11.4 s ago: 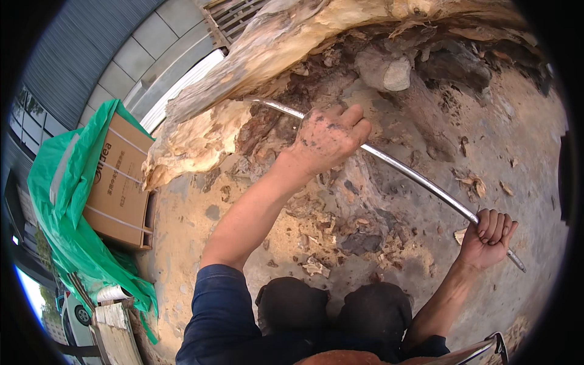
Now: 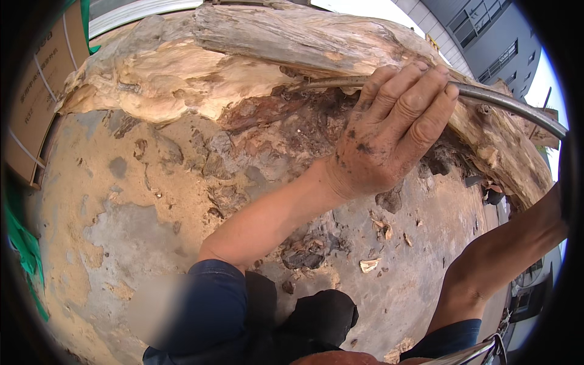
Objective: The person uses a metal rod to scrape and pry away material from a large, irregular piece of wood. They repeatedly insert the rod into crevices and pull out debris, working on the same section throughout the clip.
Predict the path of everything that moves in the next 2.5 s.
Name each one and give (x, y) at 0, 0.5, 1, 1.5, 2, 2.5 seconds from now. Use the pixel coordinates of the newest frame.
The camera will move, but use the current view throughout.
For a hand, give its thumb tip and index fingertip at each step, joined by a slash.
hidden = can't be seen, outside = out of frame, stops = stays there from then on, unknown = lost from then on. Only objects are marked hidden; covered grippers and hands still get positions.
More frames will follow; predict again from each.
long metal rod: (465, 89) (452, 98) (464, 153) (472, 214) (455, 222) (454, 191)
left hand: (416, 110)/(452, 85) (392, 113)/(413, 71) (422, 128)/(431, 120) (418, 178)/(419, 183) (392, 171)/(409, 175) (394, 132)/(406, 139)

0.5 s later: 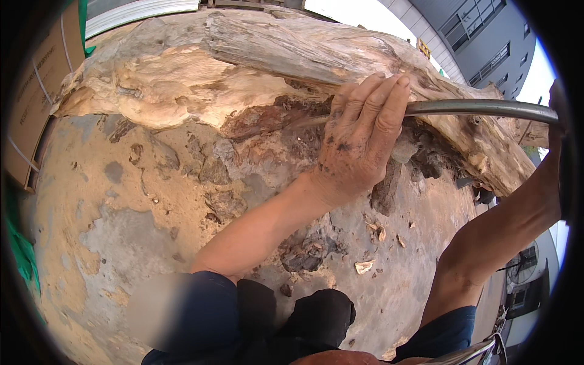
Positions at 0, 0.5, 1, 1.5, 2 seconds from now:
long metal rod: (443, 107) (454, 157) (462, 212) (446, 220) (445, 192)
left hand: (385, 120)/(407, 83) (414, 134)/(422, 127) (410, 181)/(411, 185) (385, 175)/(402, 178) (387, 138)/(399, 145)

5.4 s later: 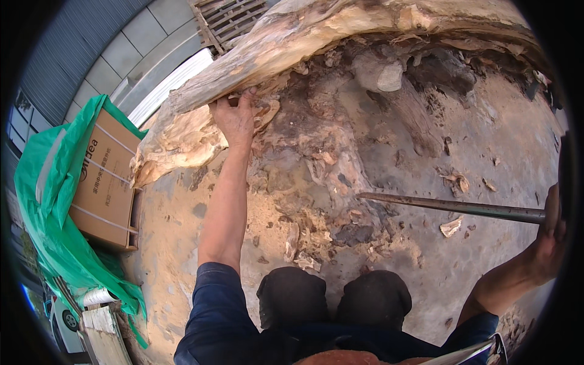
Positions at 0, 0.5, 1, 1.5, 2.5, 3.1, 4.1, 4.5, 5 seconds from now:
long metal rod: hidden hidden (415, 162) (392, 145) (391, 106) (419, 156) (428, 191) (419, 167) (407, 183)
left hand: (253, 87)/(232, 85) (258, 118)/(254, 107) (363, 130)/(377, 109) (349, 114)/(361, 105) (347, 97)/(359, 87) (376, 125)/(388, 114) (376, 148)/(385, 135) (380, 127)/(385, 114) (372, 148)/(376, 140)

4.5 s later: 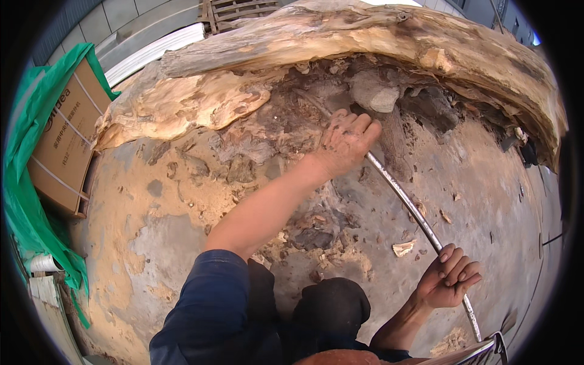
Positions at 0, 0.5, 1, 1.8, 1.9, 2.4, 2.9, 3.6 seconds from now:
long metal rod: (395, 186) (379, 199) (354, 198) (335, 173) (329, 177) (329, 180) (355, 200) (389, 198)
left hand: (364, 142)/(372, 131) (350, 159)/(356, 153) (315, 168)/(323, 153) (303, 146)/(304, 130) (299, 146)/(302, 134) (299, 153)/(300, 138) (328, 183)/(337, 170) (354, 159)/(361, 153)
right hand: (484, 273)/(461, 281) (474, 270)/(455, 279) (480, 253)/(462, 268) (488, 212)/(472, 226) (475, 215)/(460, 227) (453, 215)/(441, 224) (478, 256)/(466, 261) (498, 283)/(483, 290)

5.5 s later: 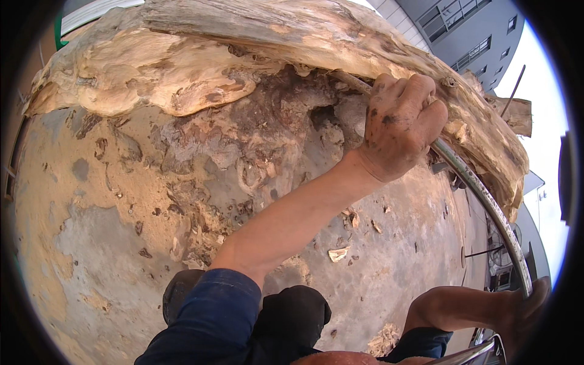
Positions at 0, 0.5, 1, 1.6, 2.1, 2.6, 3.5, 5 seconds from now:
long metal rod: (454, 160) (445, 191) (443, 194) (428, 190) (455, 175) (486, 165) (411, 219) (467, 190)
left hand: (431, 118)/(433, 113) (407, 128)/(419, 123) (435, 136)/(444, 126) (429, 139)/(436, 126) (439, 115)/(447, 93) (432, 106)/(442, 92) (416, 182)/(424, 178) (446, 142)/(448, 149)

